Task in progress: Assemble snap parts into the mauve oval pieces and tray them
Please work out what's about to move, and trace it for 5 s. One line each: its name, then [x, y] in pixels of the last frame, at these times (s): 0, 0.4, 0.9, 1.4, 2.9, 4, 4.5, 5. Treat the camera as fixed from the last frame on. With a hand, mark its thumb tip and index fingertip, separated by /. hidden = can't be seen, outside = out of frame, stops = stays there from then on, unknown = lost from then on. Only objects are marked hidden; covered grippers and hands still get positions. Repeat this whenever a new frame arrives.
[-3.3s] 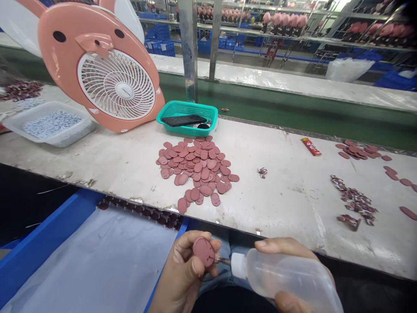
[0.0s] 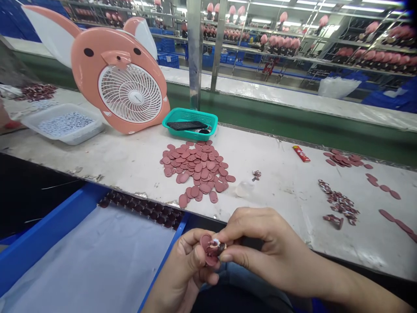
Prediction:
mauve oval piece: [208, 250] [206, 245] [204, 244] [204, 248] [170, 217] [99, 208] [103, 209] hidden
small brown and white figurine part: [216, 247] [211, 244] [205, 242] [183, 242] [137, 228] [94, 214] [99, 214] hidden
left hand: [208, 245]/[213, 243] [203, 236]/[211, 240] [201, 237]/[208, 237] [202, 250]/[209, 238] [169, 232]/[167, 236] [104, 210]/[99, 210] [108, 210]/[102, 209] [140, 202]/[134, 195]
right hand: [220, 255]/[212, 249] [218, 250]/[211, 248] [216, 252]/[205, 254] [217, 259]/[204, 255] [179, 234]/[169, 225] unknown

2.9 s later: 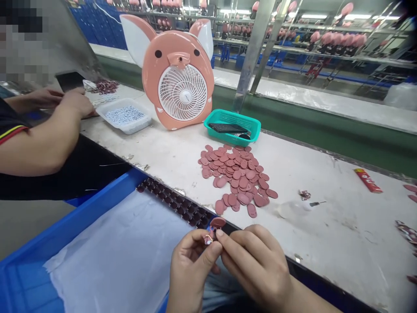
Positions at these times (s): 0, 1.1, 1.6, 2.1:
mauve oval piece: [218, 223] [138, 190] [140, 192] hidden
small brown and white figurine part: [210, 237] [134, 196] [137, 196] hidden
left hand: [221, 242]/[212, 242] [141, 194]/[137, 192] [143, 194]/[139, 192] [178, 196]/[172, 188]

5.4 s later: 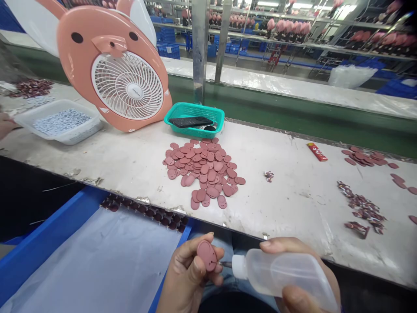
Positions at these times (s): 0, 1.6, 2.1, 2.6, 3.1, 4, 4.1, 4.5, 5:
mauve oval piece: [207, 256] hidden hidden [214, 259] [223, 279] [222, 274] [223, 277] [220, 274] [216, 276]
small brown and white figurine part: hidden [244, 106] [254, 109] [260, 217] [236, 282] [234, 286] [233, 290] [229, 289] [224, 288]

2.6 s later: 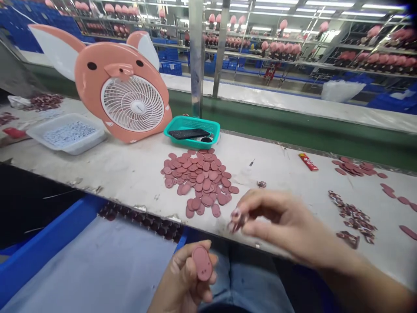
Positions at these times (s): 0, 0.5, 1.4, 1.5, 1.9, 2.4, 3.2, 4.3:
mauve oval piece: [202, 263] [209, 282] [208, 277] [208, 280] [206, 278] [202, 279] [195, 273] [135, 233]
small brown and white figurine part: [237, 221] [217, 278] [216, 283] [216, 286] [213, 285] [209, 283] [199, 275] [135, 241]
left hand: [198, 261]/[207, 248] [206, 274]/[215, 266] [206, 267]/[216, 261] [206, 268]/[215, 263] [204, 268]/[214, 263] [201, 268]/[211, 262] [191, 263]/[202, 260] [126, 237]/[131, 240]
right hand: [241, 221]/[238, 214] [221, 281]/[216, 277] [225, 285]/[217, 284] [225, 287]/[216, 287] [223, 287]/[215, 287] [217, 290]/[204, 283] [201, 280]/[196, 278] [149, 281]/[146, 274]

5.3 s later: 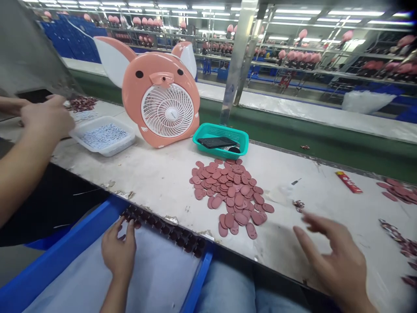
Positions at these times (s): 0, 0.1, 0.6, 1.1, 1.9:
clear glue bottle with needle tip: [283, 193] [283, 193] [300, 198] [289, 286] [390, 307]
mauve oval piece: hidden hidden [228, 255] outside [258, 295]
left hand: [135, 221]/[126, 218] [167, 230]/[159, 219] [220, 256]/[227, 254] outside/[268, 301] [257, 297]/[249, 267]
right hand: [296, 227]/[303, 211] [296, 207]/[313, 190] [295, 197]/[287, 193] outside/[262, 267] outside/[354, 271]

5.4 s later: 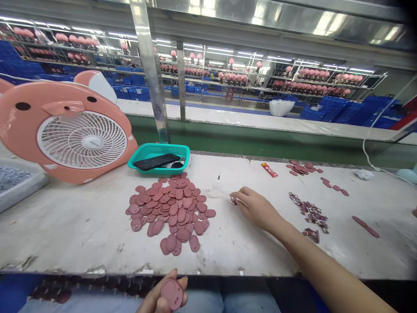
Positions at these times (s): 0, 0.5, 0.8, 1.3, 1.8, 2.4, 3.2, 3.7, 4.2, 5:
mauve oval piece: hidden hidden hidden outside outside outside outside outside outside [159, 286]
small brown and white figurine part: [233, 201] [247, 197] [251, 209] [206, 312] outside outside outside outside outside outside
right hand: [235, 203]/[231, 196] [244, 199]/[242, 195] [247, 206]/[244, 206] outside outside outside outside outside outside [168, 312]/[159, 304]

